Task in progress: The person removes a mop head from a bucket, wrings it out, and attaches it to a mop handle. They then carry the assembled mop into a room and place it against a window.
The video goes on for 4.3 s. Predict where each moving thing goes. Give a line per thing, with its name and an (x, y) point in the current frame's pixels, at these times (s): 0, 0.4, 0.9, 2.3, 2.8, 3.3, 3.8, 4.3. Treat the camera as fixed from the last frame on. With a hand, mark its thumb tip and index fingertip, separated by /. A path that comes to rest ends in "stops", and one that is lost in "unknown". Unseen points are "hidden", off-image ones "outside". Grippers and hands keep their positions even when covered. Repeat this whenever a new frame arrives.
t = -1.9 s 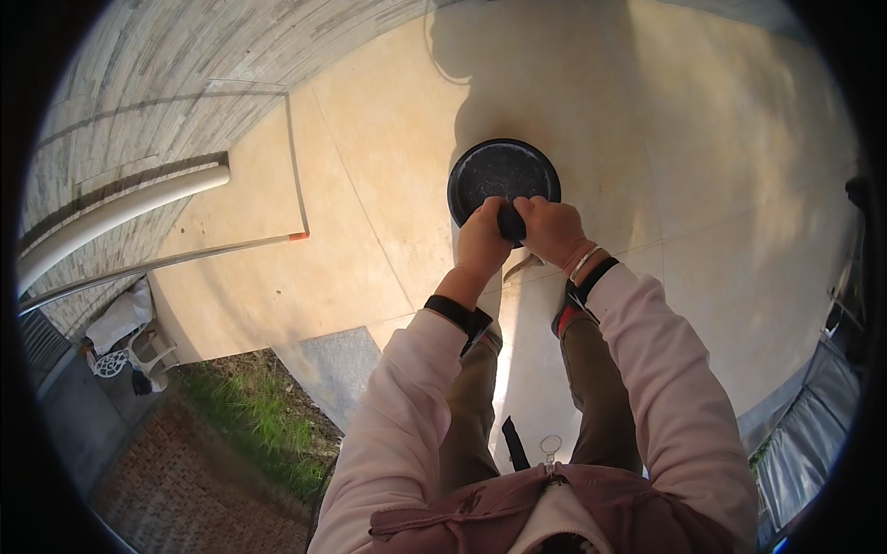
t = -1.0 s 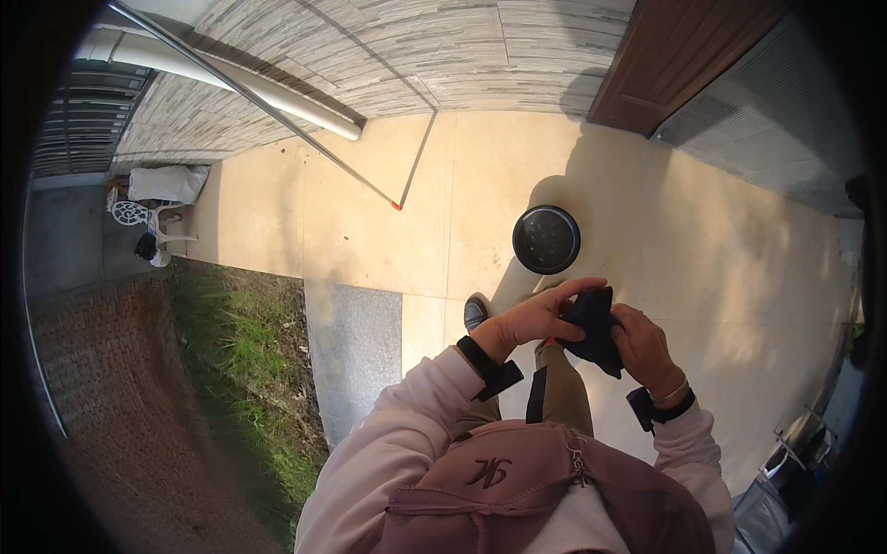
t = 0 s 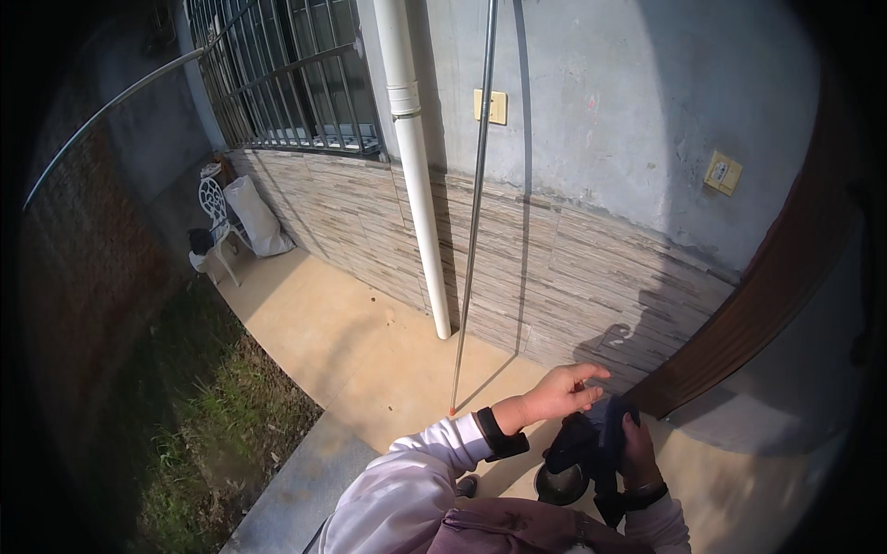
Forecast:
dark cloth: (589, 443) (592, 429) (585, 435) (545, 514) (531, 503) (550, 526) (550, 536) (545, 524)
metal mop handle with round gray plate: (478, 180) (478, 180) (473, 151) (534, 511) (561, 495) (545, 443) (556, 450) (559, 453)
orange fringed mop head: hidden hidden outside (677, 483) (608, 487) stops
left hand: (596, 398)/(605, 377) (485, 245)/(455, 225) (467, 244)/(467, 262) (360, 476)/(348, 476) (393, 503)/(387, 493) (464, 459)/(450, 468) (497, 469)/(489, 467) (510, 465)/(503, 465)
right hand: (630, 409)/(606, 410) (636, 430)/(611, 409) (600, 439)/(604, 423) (568, 482)/(555, 482) (555, 475)/(541, 477) (560, 517)/(558, 512) (556, 532)/(552, 535) (574, 518)/(581, 516)

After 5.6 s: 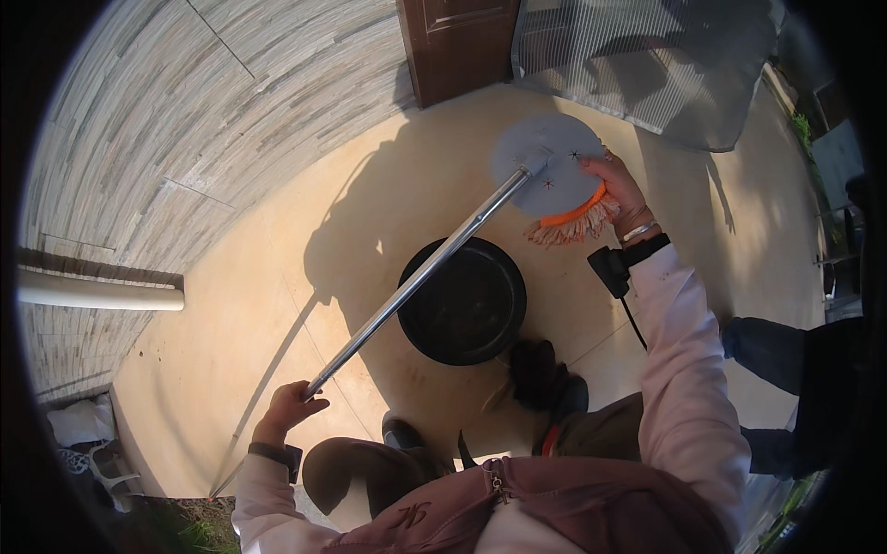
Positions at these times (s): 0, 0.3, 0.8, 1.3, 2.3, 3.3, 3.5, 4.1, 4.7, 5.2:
metal mop handle with round gray plate: (381, 316) (367, 317) (357, 310) (434, 359) (470, 380) (421, 351) (416, 346) (370, 205) (295, 337) (265, 331)
orange fringed mop head: (575, 217) (553, 233) (573, 247) (654, 208) (589, 129) (572, 122) (572, 124) (534, 186) (447, 314) (445, 303)
left hand: (323, 402)/(314, 397) (362, 330)/(350, 276) (451, 132)/(429, 94) (535, 187)/(539, 173) (576, 178)/(562, 172) (541, 134)/(523, 130) (518, 153)/(504, 139) (370, 227)/(371, 227) (365, 244)/(359, 245) (320, 244)/(315, 236)
right hand: (581, 158)/(569, 143) (555, 161)/(536, 142) (578, 157)/(546, 128) (646, 185)/(639, 155) (603, 137)/(622, 119) (596, 147)/(586, 139) (576, 135)/(567, 126) (543, 176)/(529, 171) (472, 325)/(447, 312) (465, 301)/(453, 284)

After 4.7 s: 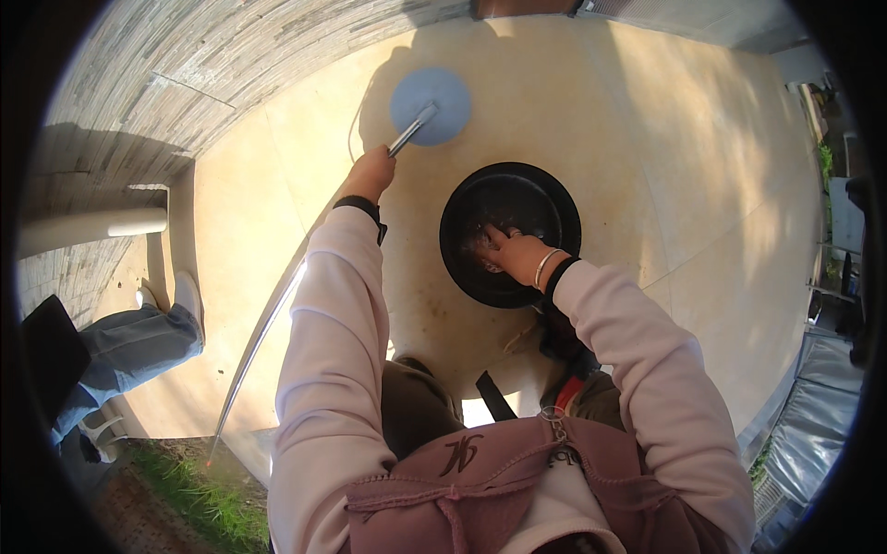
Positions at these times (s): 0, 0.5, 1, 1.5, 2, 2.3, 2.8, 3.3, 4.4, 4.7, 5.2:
metal mop handle with round gray plate: (302, 263) (261, 255) (266, 276) stops
orange fringed mop head: (488, 249) (493, 238) (496, 218) (499, 190) (514, 226) (506, 232) (500, 205) (503, 203) (507, 244) (505, 219) (501, 238)
left hand: (393, 157)/(385, 157) (337, 152)/(331, 143) (462, 200)/(472, 181) (501, 203)/(493, 191) (504, 217)/(505, 215) (495, 196)/(516, 207) (493, 190)/(512, 196) (501, 195)/(533, 206) (489, 201)/(483, 203) (471, 208)/(453, 201) (485, 220)/(480, 217)
right hand: (508, 264)/(481, 246) (506, 237)/(495, 216) (492, 218)/(504, 212) (521, 212)/(512, 201) (523, 206)/(511, 205) (527, 196)/(509, 205) (491, 219)/(495, 216) (509, 195)/(490, 201) (523, 217)/(519, 231) (549, 226)/(551, 216) (516, 234)/(510, 232)

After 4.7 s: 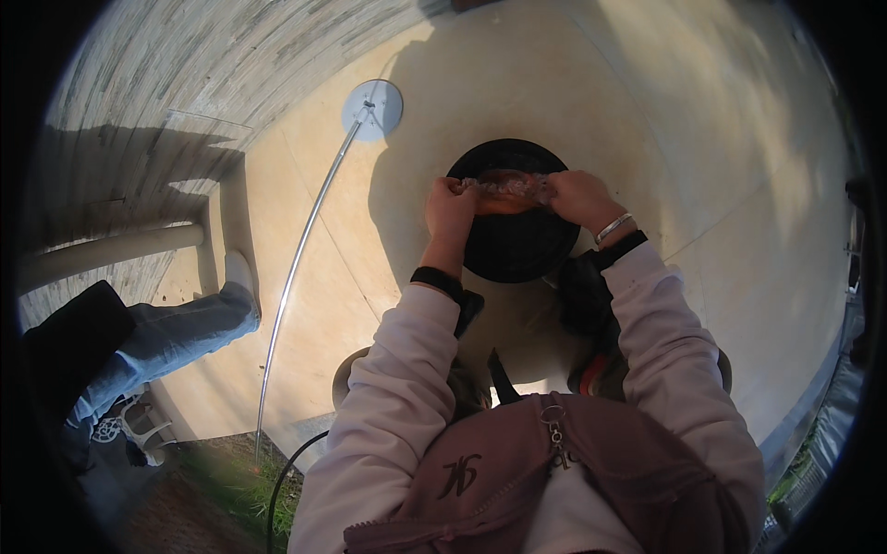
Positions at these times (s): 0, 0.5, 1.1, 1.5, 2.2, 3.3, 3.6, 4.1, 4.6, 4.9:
orange fringed mop head: (506, 193) (509, 213) (509, 199) (507, 201) (500, 213) (493, 202) (514, 198) (514, 185) (507, 173) (489, 186)
left hand: (471, 185)/(456, 183) (491, 197)/(488, 196) (488, 174)/(513, 178) (499, 186)/(514, 190) (488, 197)/(491, 192) (488, 187)/(501, 191) (484, 186)/(498, 197) (499, 183)/(490, 175) (481, 165)/(510, 169) (490, 175)/(505, 172)
right hand: (551, 195)/(553, 185) (521, 208)/(517, 207) (516, 223)/(520, 181) (510, 197)/(513, 186) (518, 206)/(521, 206) (486, 183)/(487, 182) (523, 150)/(537, 157) (514, 182)/(511, 179) (533, 163)/(515, 144) (484, 201)/(482, 175)

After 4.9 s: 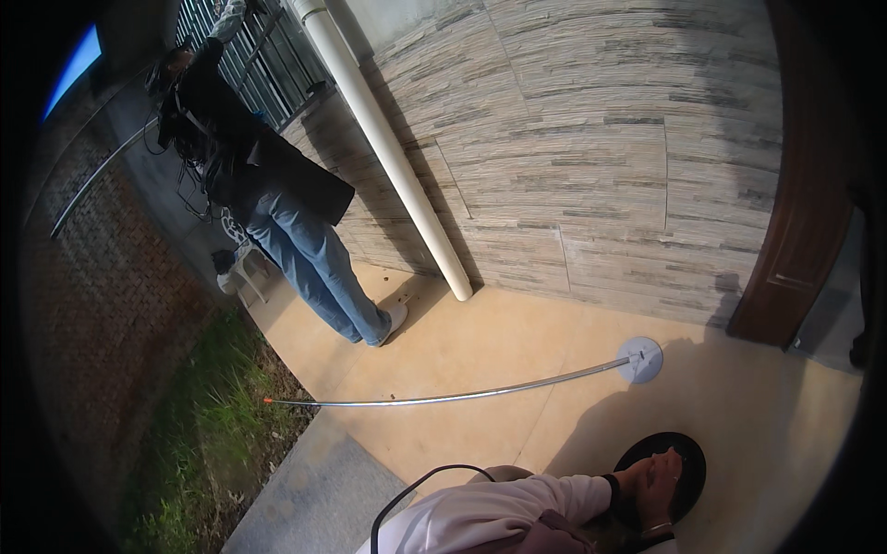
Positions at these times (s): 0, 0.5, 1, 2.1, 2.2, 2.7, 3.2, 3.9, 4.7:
orange fringed mop head: (657, 464) (665, 465) (666, 472) hidden hidden hidden (659, 480) (651, 486) (648, 491)
left hand: (663, 458)/(671, 463) (664, 462)/(666, 467) (671, 462)/(670, 465) (679, 469)/(682, 463) (679, 469)/(684, 463) (673, 473)/(679, 465) (655, 457)/(653, 459) (638, 485)/(642, 476) (656, 474)/(656, 473)
right hand: (647, 469)/(661, 454) (674, 460)/(671, 453) (677, 461)/(669, 462) (679, 464)/(665, 462) (679, 464)/(665, 463) (682, 462)/(668, 466) (685, 484)/(680, 484) (663, 498)/(660, 495) (652, 496)/(657, 485)

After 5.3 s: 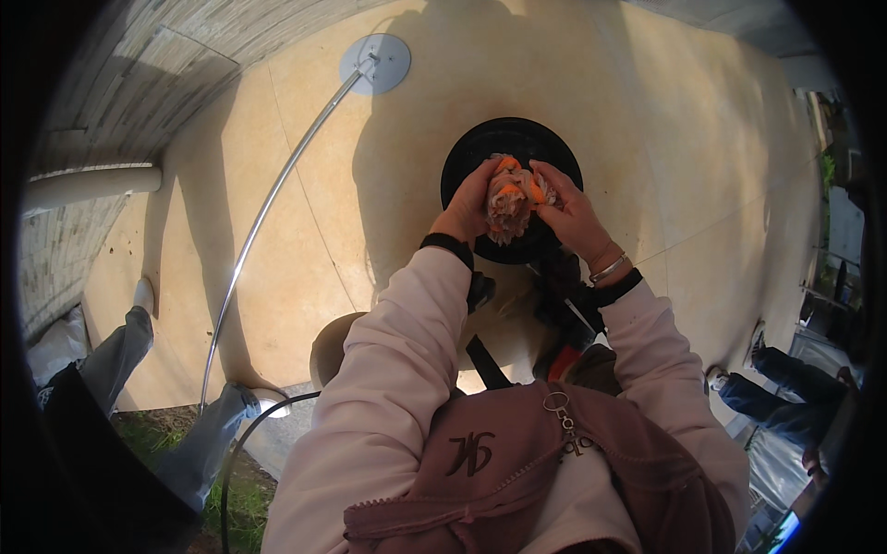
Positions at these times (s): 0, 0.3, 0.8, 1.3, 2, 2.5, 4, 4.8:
orange fringed mop head: (513, 198) (505, 178) (520, 168) (511, 182) (515, 205) (514, 181) (504, 182) (520, 183)
left hand: (499, 155)/(520, 167) (501, 160)/(516, 166) (525, 167)/(514, 171) (498, 172)/(478, 167) (528, 182)/(550, 170) (495, 181)/(507, 157) (506, 183)/(518, 165) (527, 180)/(527, 148)
right hand: (541, 203)/(535, 164) (508, 189)/(516, 163) (535, 170)/(513, 181) (539, 208)/(530, 176) (536, 204)/(531, 177) (537, 174)/(539, 167) (493, 216)/(517, 155) (504, 206)/(497, 202)

